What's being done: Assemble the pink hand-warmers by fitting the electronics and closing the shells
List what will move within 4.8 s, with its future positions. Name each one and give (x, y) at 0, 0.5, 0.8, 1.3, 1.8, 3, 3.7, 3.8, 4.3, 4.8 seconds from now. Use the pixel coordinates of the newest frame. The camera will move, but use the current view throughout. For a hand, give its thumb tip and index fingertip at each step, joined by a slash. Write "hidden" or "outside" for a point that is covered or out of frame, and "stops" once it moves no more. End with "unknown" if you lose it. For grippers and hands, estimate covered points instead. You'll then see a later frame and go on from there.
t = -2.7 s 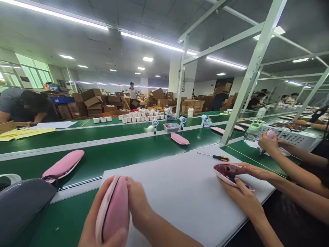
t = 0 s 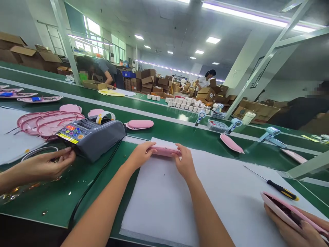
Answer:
pink hand-warmer: (164, 152) (165, 153) (164, 154) (166, 147) (175, 131) (182, 131) stops
pink hand-warmer: (140, 124) (140, 124) (140, 124) (140, 124) (140, 124) (147, 139) (160, 156) (160, 157) (158, 158) (160, 162)
left hand: (155, 149)/(157, 144) (158, 151)/(160, 147) (155, 153)/(159, 149) (154, 147)/(152, 137) (154, 155)/(160, 153) (139, 134)/(152, 145) (159, 152)/(160, 137) (158, 149)/(160, 139) (150, 137)/(165, 144) (158, 146)/(163, 142)
right hand: (174, 153)/(173, 146) (169, 153)/(171, 151) (168, 153)/(170, 153) (174, 152)/(174, 151) (165, 126)/(164, 127) (153, 155)/(150, 155) (160, 159)/(172, 144) (164, 159)/(173, 146) (167, 161)/(170, 153) (170, 165)/(166, 152)

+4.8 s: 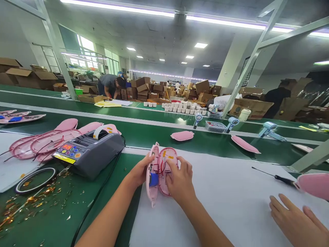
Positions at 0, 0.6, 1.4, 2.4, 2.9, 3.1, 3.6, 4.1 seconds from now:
pink hand-warmer: (161, 174) (162, 175) (163, 176) (163, 178) (165, 176) (166, 177) (166, 178) (168, 178)
left hand: (157, 156)/(162, 151) (159, 156)/(164, 149) (160, 156)/(164, 151) (161, 160)/(164, 152) (162, 158)/(166, 155) (161, 158)/(165, 154) (163, 160)/(167, 152) (164, 161)/(168, 152)
right hand: (172, 174)/(166, 161) (170, 174)/(168, 175) (170, 175)/(166, 172) (171, 163)/(166, 163) (170, 166)/(160, 164) (169, 164)/(162, 164) (170, 166)/(161, 166) (168, 166)/(166, 167)

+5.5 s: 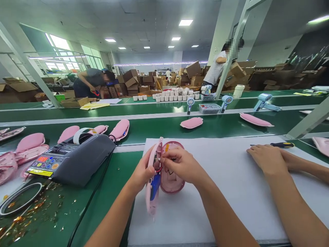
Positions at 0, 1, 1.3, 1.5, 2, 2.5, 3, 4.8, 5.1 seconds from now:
left hand: (152, 168)/(162, 143) (156, 169)/(165, 145) (155, 169)/(166, 146) (156, 169)/(167, 145) (159, 157)/(166, 146) (156, 153)/(165, 151) (153, 151)/(162, 153) (154, 160)/(162, 144) unknown
right hand: (163, 160)/(159, 166) (167, 164)/(167, 170) (167, 164)/(165, 171) (166, 164)/(165, 170) (168, 157)/(161, 161) (161, 169)/(165, 166) (170, 174)/(168, 177) (161, 158)/(161, 165) (161, 158)/(159, 165)

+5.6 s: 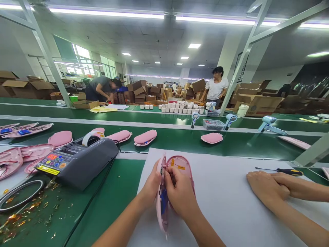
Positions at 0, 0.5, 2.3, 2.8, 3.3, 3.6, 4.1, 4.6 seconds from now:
pink hand-warmer: (170, 190) (166, 189) (151, 177) (153, 178) (155, 174) stops
right hand: (165, 172)/(162, 178) (177, 168)/(180, 161) (156, 182)/(159, 166) (160, 173)/(160, 163) (158, 173)/(161, 162) (161, 170)/(162, 161) stops

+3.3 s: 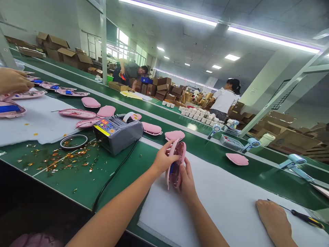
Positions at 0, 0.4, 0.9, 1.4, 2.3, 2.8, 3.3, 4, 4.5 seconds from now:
pink hand-warmer: (176, 164) (177, 164) (178, 162) (179, 164) (216, 202) (184, 179) (188, 185) (181, 196) (182, 163)
left hand: (178, 158)/(177, 142) (180, 150)/(181, 146) (176, 148)/(179, 143) (177, 150)/(182, 145) (206, 203)/(206, 188) (197, 177)/(201, 160) unknown

